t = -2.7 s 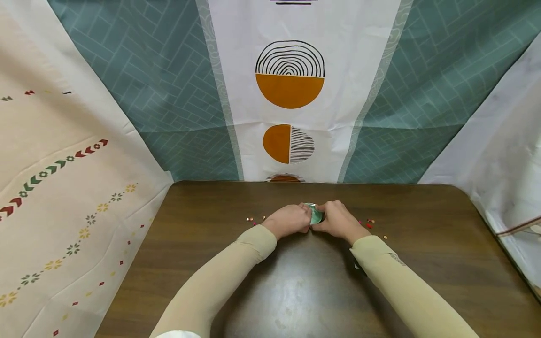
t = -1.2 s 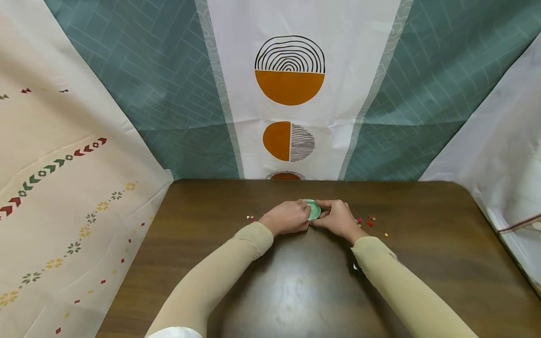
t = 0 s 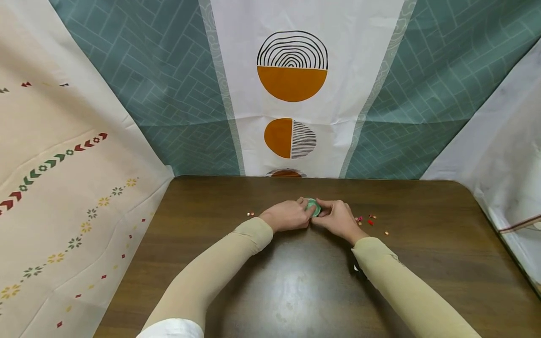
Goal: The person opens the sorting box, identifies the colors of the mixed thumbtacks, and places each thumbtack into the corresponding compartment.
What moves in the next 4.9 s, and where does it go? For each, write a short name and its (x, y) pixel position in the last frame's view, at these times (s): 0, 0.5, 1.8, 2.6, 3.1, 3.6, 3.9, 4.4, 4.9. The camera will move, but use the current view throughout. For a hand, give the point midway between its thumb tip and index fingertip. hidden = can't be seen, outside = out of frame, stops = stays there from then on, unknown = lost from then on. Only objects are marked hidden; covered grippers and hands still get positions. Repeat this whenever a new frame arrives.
left hand: (309, 212) (308, 213) (303, 219) (304, 219) (305, 216) (302, 219) (302, 216) (304, 198) (302, 189)

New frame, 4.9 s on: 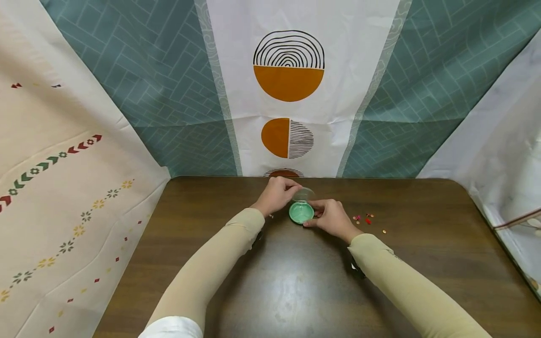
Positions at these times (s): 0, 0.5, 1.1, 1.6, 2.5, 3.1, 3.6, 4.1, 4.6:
white thumbtack: hidden hidden (269, 216) (269, 216) hidden hidden (268, 213) (270, 206) (272, 199)
left hand: (300, 188) (300, 188) (258, 181) (260, 216) (266, 218) stops

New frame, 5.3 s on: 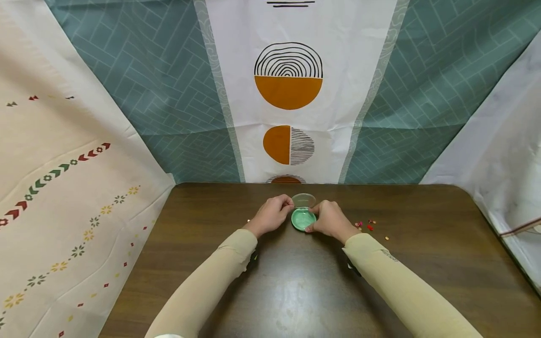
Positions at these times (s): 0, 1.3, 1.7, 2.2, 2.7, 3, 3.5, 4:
white thumbtack: (292, 207) (301, 218) stops
left hand: (290, 207) (274, 203) (264, 215) (270, 223) stops

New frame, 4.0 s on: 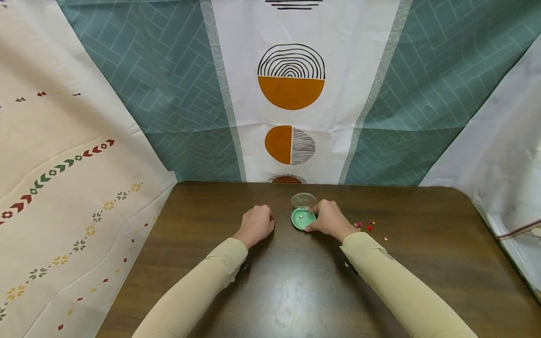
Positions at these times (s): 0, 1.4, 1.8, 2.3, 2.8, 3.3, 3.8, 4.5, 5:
dark green thumbtack: (274, 223) (295, 214) (295, 216) stops
left hand: (270, 224) (293, 214) (293, 217) (284, 209) (246, 202) (246, 219) (247, 221) (247, 221) (243, 219)

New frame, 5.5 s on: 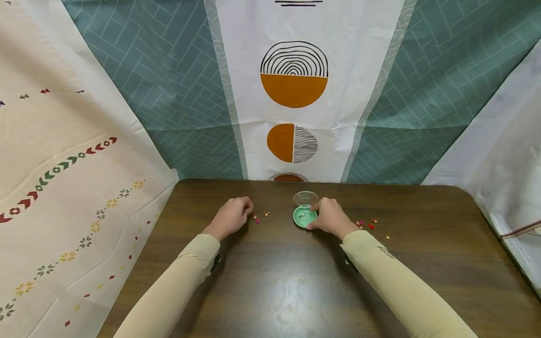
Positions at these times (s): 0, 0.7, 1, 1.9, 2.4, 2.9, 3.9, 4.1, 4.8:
cream thumbtack: (252, 209) (262, 197) (272, 195) (298, 207) (299, 208) (300, 215) stops
left hand: (248, 211) (262, 199) (273, 198) (297, 208) (296, 209) (276, 191) (266, 212) (267, 213) (262, 211)

